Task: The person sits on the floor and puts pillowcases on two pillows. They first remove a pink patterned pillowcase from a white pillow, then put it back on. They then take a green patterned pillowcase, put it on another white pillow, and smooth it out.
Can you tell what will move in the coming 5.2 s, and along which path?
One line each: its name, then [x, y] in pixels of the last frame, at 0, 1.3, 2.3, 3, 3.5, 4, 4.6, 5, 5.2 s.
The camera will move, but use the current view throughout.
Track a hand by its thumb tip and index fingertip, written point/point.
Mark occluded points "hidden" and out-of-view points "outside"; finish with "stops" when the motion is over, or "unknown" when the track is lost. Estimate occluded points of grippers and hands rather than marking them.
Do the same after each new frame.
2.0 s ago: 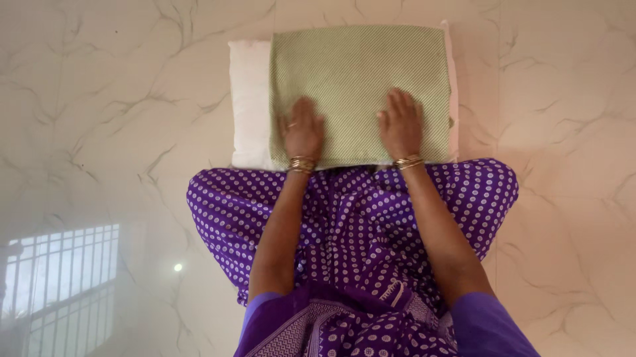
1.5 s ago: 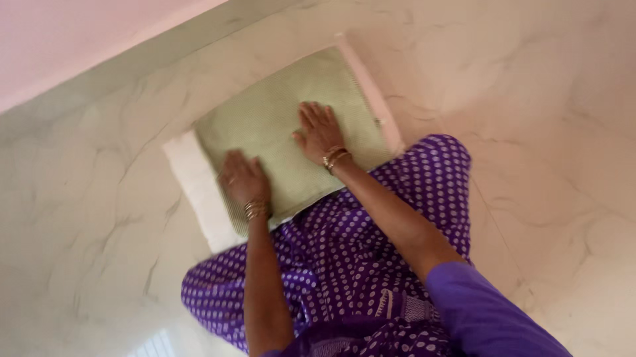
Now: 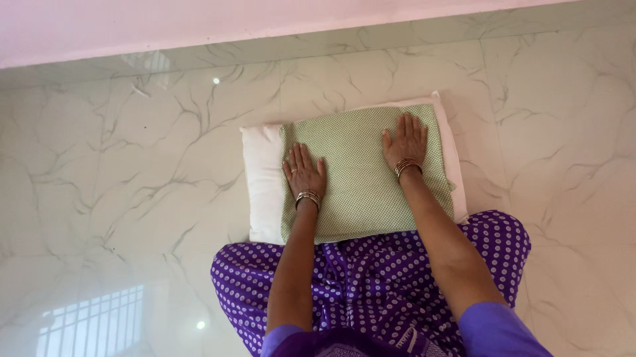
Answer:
left hand: [319, 158]/[299, 144] [350, 138]/[331, 120] [329, 189]/[312, 170] [341, 150]/[321, 130] [336, 139]/[312, 121] [330, 157]/[307, 139] [313, 139]/[291, 122] [329, 141]/[309, 121] [327, 140]/[307, 121]
right hand: [384, 131]/[403, 114] [367, 135]/[378, 115] [368, 170]/[379, 150] [371, 150]/[386, 127] [368, 136]/[385, 113] [372, 155]/[385, 132] [367, 142]/[386, 118] [342, 148]/[356, 124] [342, 146]/[354, 124]

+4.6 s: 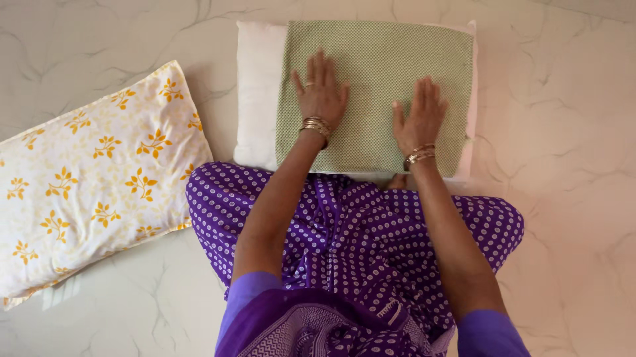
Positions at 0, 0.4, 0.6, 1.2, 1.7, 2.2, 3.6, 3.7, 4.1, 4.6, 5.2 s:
left hand: [344, 83]/[324, 58] [360, 90]/[344, 61] [358, 88]/[341, 61] [355, 101]/[340, 76] [357, 107]/[342, 85] [362, 108]/[345, 86] [331, 130]/[319, 106] [328, 130]/[315, 105] [370, 90]/[358, 64] [370, 67]/[358, 43] [359, 85]/[345, 62]
right hand: [401, 101]/[428, 80] [372, 102]/[394, 78] [371, 99]/[391, 77] [373, 109]/[391, 89] [379, 107]/[398, 87] [418, 92]/[441, 76] [347, 157]/[349, 113] [364, 151]/[368, 110] [386, 91]/[403, 66] [390, 56]/[411, 31] [414, 70]/[438, 51]

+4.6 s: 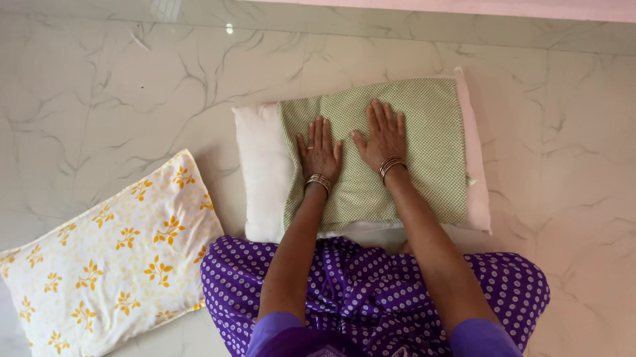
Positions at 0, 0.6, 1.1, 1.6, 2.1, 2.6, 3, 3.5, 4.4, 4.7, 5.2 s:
green patterned pillowcase: [376, 155] [376, 155] [376, 155] [363, 171] [395, 277] [347, 175] stops
left hand: [339, 141]/[325, 121] [331, 160]/[316, 139] [290, 200]/[271, 188] [292, 204]/[289, 217] [206, 253]/[205, 244] [307, 160]/[301, 144] [303, 171]/[291, 152] [306, 184]/[294, 164] [351, 138]/[342, 113] [287, 147]/[273, 128] [342, 193]/[334, 168]
right hand: [355, 131]/[372, 104] [383, 138]/[404, 117] [426, 186]/[451, 179] [438, 197]/[446, 206] outside [368, 162]/[373, 151] [402, 159]/[426, 143] [327, 160]/[341, 134] [408, 134]/[427, 117] [405, 136]/[423, 119] [355, 184]/[365, 162]

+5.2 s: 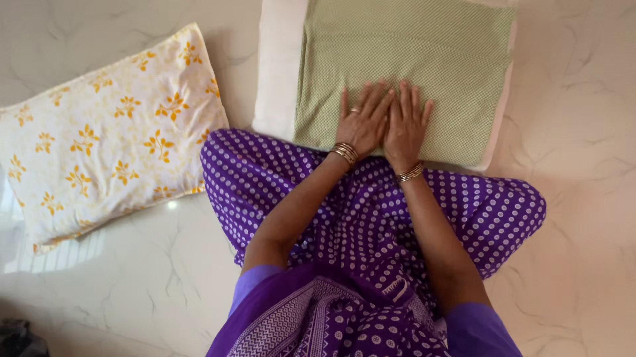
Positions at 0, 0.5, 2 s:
left hand: [379, 115]/[376, 87] [303, 109]/[290, 95] [369, 98]/[365, 73]
right hand: [394, 108]/[409, 87] [471, 123]/[486, 120] [393, 88]/[413, 64]

